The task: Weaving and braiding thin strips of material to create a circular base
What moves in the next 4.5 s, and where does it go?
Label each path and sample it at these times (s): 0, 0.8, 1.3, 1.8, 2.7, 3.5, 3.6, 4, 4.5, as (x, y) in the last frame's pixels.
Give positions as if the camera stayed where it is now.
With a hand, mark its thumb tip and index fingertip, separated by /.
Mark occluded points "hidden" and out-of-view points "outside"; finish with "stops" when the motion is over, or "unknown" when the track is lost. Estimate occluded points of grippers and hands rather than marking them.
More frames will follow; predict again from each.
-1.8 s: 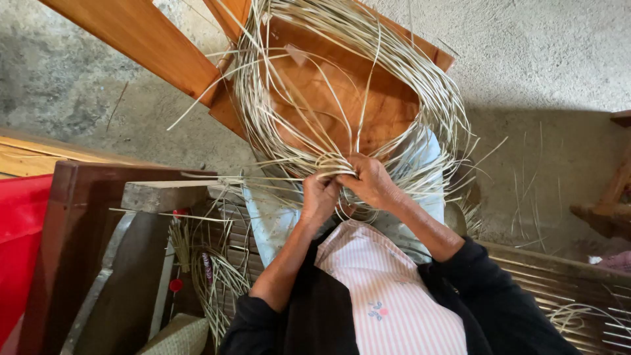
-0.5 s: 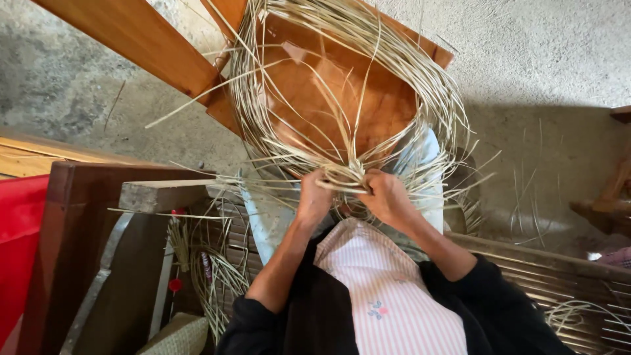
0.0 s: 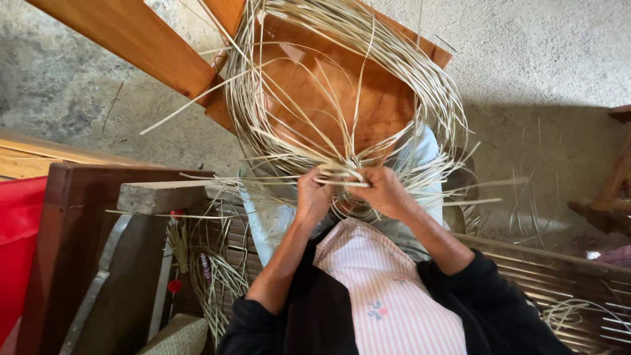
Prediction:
woven palm base with long loose strips: (343, 175) (332, 165) (339, 179) (344, 169) stops
left hand: (343, 175)/(341, 170) (340, 175)/(343, 175) (338, 178)/(340, 183) (336, 169)/(332, 165) (346, 175)/(343, 165) (346, 176)/(343, 167) (348, 173)/(344, 165) (345, 178)/(341, 169) (339, 171)/(339, 167)
right hand: (344, 192)/(350, 190) (332, 170)/(349, 172) (342, 205)/(350, 200) (347, 189)/(354, 186) (353, 178)/(362, 177) (357, 174)/(361, 173) (357, 174)/(362, 168) (349, 186)/(357, 184) (339, 183)/(348, 187)

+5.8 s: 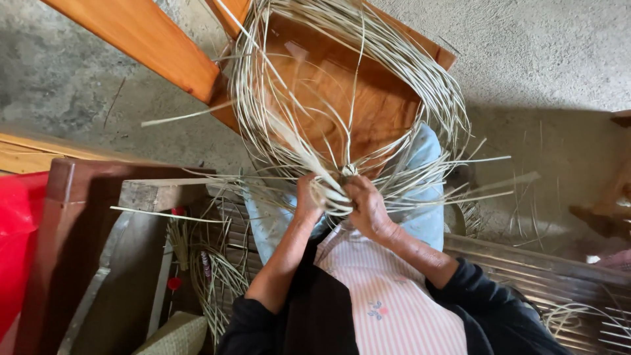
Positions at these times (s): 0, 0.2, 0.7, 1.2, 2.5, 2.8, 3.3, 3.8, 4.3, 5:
woven palm base with long loose strips: (339, 183) (339, 183) (339, 172) (341, 169) (337, 173) (343, 174) (341, 176) (335, 172) (336, 178) (337, 177)
left hand: (326, 174)/(333, 170) (332, 172)/(333, 176) (332, 167)/(328, 164) (338, 170)/(338, 161) (333, 172)/(337, 172) (337, 178)/(338, 176) (338, 174)/(337, 172) (332, 168)/(320, 165) (264, 124)/(265, 124) (319, 177)/(311, 197)
right hand: (337, 198)/(340, 193) (334, 201)/(338, 202) (340, 196)/(366, 202) (347, 182)/(356, 180) (338, 187)/(350, 184) (350, 194)/(361, 192) (349, 208)/(339, 200) (396, 179)/(396, 170) (347, 202)/(355, 204) (352, 201)/(356, 203)

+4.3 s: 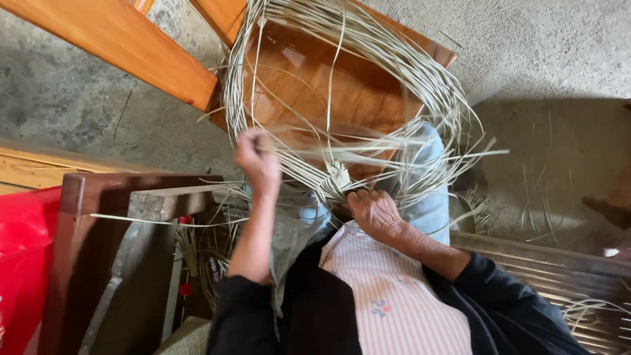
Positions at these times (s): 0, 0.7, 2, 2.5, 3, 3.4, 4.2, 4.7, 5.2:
left hand: (262, 131)/(263, 131) (320, 180)/(312, 201) (332, 181)/(328, 175) (322, 176)/(324, 189) (345, 201)/(336, 193) (324, 193)/(318, 199) (328, 197)/(325, 197) (331, 198)/(330, 197) (332, 201)/(334, 198)
right hand: (348, 204)/(357, 206) (353, 203)/(357, 204) (304, 197)/(307, 197) (335, 207)/(348, 200) (340, 210)/(344, 205) (337, 210)/(343, 209) (339, 207)/(345, 207) (337, 207)/(341, 201) (329, 202)/(330, 196)

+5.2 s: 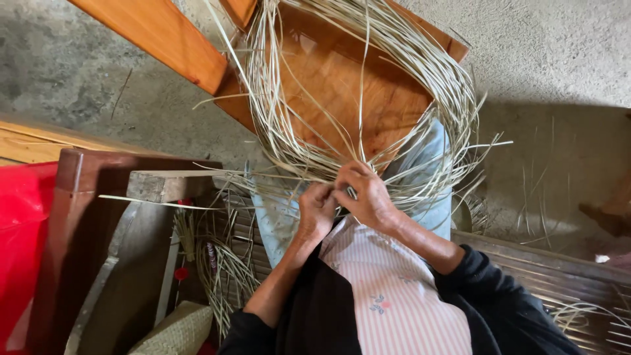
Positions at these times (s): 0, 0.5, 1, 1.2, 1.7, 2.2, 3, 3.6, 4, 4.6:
woven palm base with long loose strips: (347, 181) (349, 179) (358, 178) (351, 163) (350, 165) (351, 167) (341, 172) (340, 172) (347, 176) (358, 171)
left hand: (337, 190)/(339, 188) (340, 189)/(342, 186) (345, 189)/(343, 187) (345, 177)/(345, 173) (335, 174)/(337, 180) (337, 178)/(337, 180) (334, 177)/(332, 175) (331, 178)/(333, 176) (341, 178)/(336, 181) (352, 182)/(352, 183)
right hand: (335, 191)/(336, 185) (341, 197)/(344, 195) (347, 204)/(348, 200) (341, 192)/(342, 189) (345, 193)/(345, 182) (344, 187)/(345, 185) (338, 178)/(340, 184) (334, 184)/(341, 176) (348, 197)/(353, 193) (354, 191)/(356, 194)

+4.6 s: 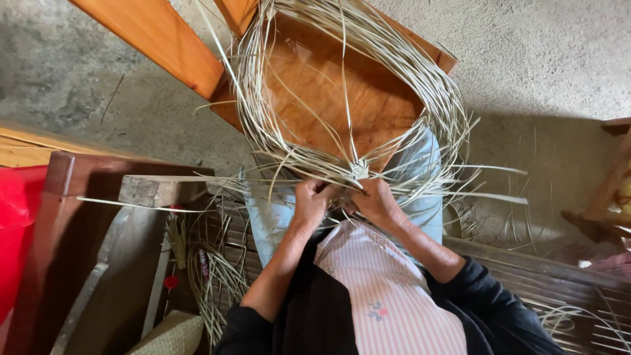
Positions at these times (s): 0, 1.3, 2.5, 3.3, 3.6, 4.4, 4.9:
woven palm base with long loose strips: (352, 176) (344, 179) (347, 183) (349, 180) (347, 180) (337, 179) (338, 176)
right hand: (348, 195)/(350, 199) (339, 182)/(348, 188) (354, 196)/(363, 193) (350, 202)/(351, 200) (352, 191)/(360, 195) (336, 180)/(344, 178) (341, 176)/(347, 178)

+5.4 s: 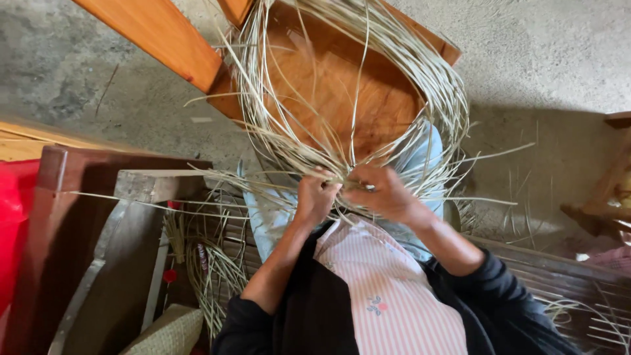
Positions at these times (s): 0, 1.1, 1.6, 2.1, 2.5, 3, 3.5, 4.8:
right hand: (342, 196)/(349, 190) (347, 194)/(353, 199) (342, 182)/(355, 193) (337, 181)/(348, 176) (345, 190)/(356, 188) (351, 187)/(362, 186) (348, 184)/(354, 187) (343, 169)/(351, 170)

